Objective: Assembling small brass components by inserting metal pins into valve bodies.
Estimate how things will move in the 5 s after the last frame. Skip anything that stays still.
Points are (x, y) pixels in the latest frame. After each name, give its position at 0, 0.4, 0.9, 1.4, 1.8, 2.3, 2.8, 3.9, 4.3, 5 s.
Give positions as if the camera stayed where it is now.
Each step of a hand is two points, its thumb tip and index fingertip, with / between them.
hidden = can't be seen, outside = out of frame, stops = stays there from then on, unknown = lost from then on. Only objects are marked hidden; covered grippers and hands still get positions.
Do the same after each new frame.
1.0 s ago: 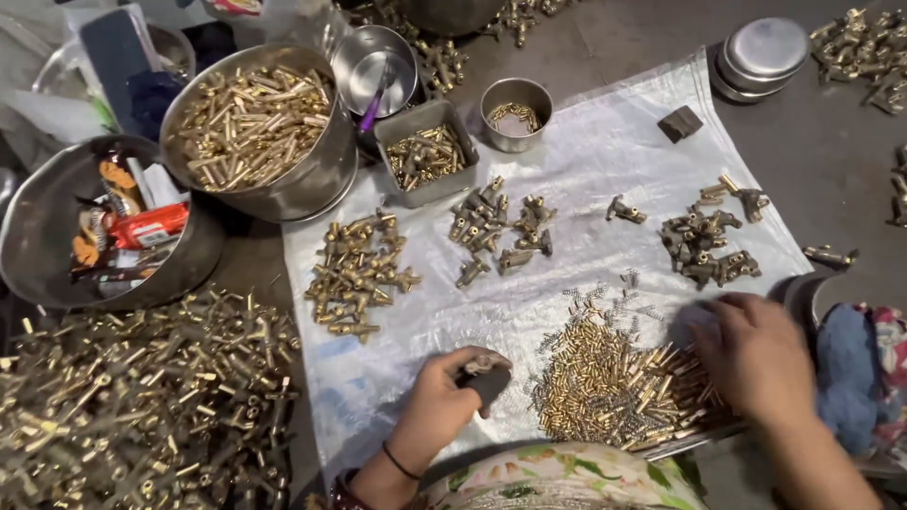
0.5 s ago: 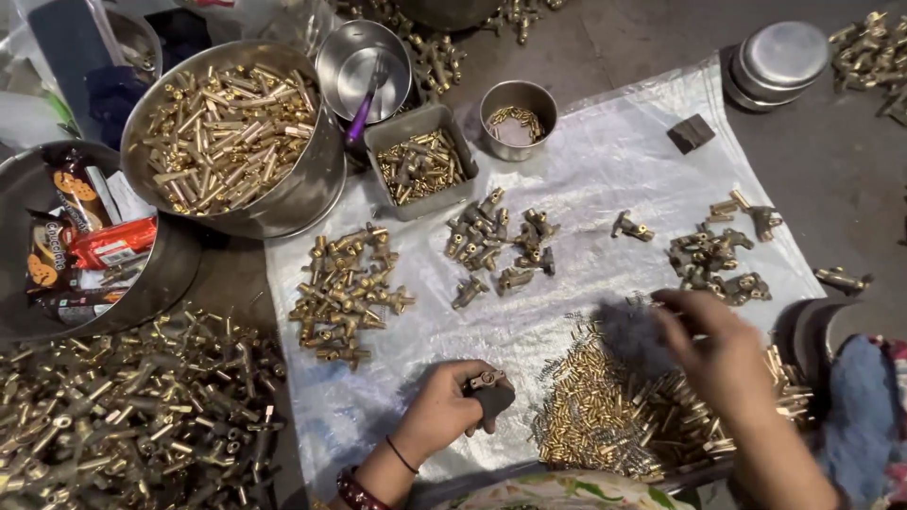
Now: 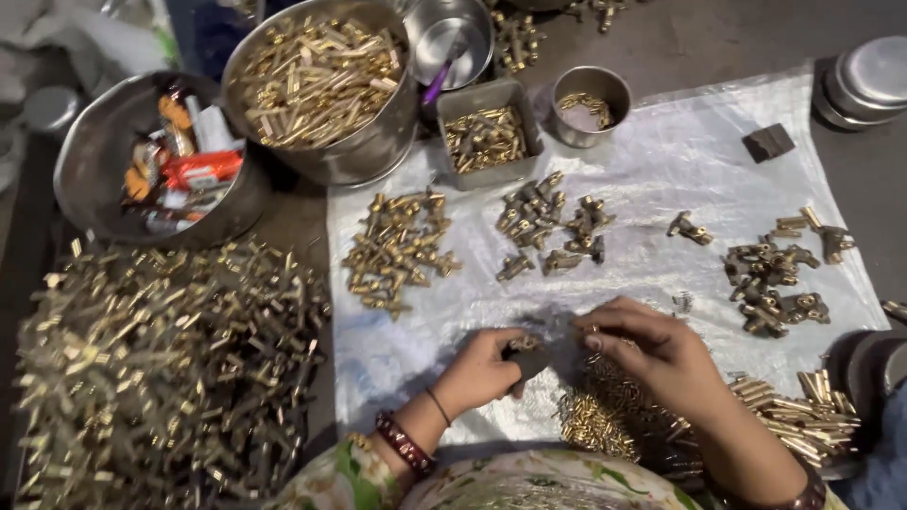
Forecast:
dark holding block: (529, 363) (559, 361) (528, 328) (536, 341) (509, 298) (522, 307) (528, 325) (538, 340) (539, 331) (539, 346)
brass valve body: (523, 343) (552, 342) (529, 348) (523, 335) (518, 325) (520, 339) (558, 254) (534, 321) (531, 313) (531, 326)
left hand: (525, 370)/(543, 349) (553, 365)/(562, 342) (537, 318)/(553, 348) (540, 338)/(555, 338) (516, 288)/(532, 318) (525, 297)/(540, 323) (533, 313)/(549, 317) (533, 345)/(557, 332) (532, 332)/(548, 319) (537, 346)/(548, 335)
right hand: (595, 345)/(582, 324) (572, 329)/(569, 329) (668, 276)/(671, 262) (682, 282)/(684, 268) (544, 323)/(540, 307) (542, 332)/(542, 319) (564, 266)/(568, 245) (593, 298)/(589, 279) (573, 314)/(562, 302) (552, 324)/(543, 319)

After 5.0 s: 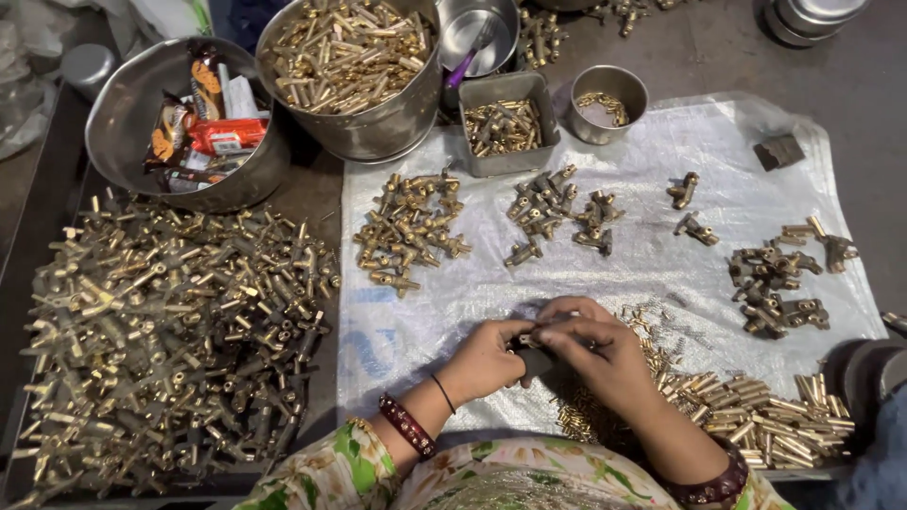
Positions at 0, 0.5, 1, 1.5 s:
left hand: (533, 361)/(546, 350) (548, 349)/(561, 339) (533, 364)/(560, 349) (539, 362)/(553, 347)
right hand: (552, 342)/(542, 336) (709, 390)/(711, 366) (684, 364)/(670, 323) (568, 331)/(560, 320)

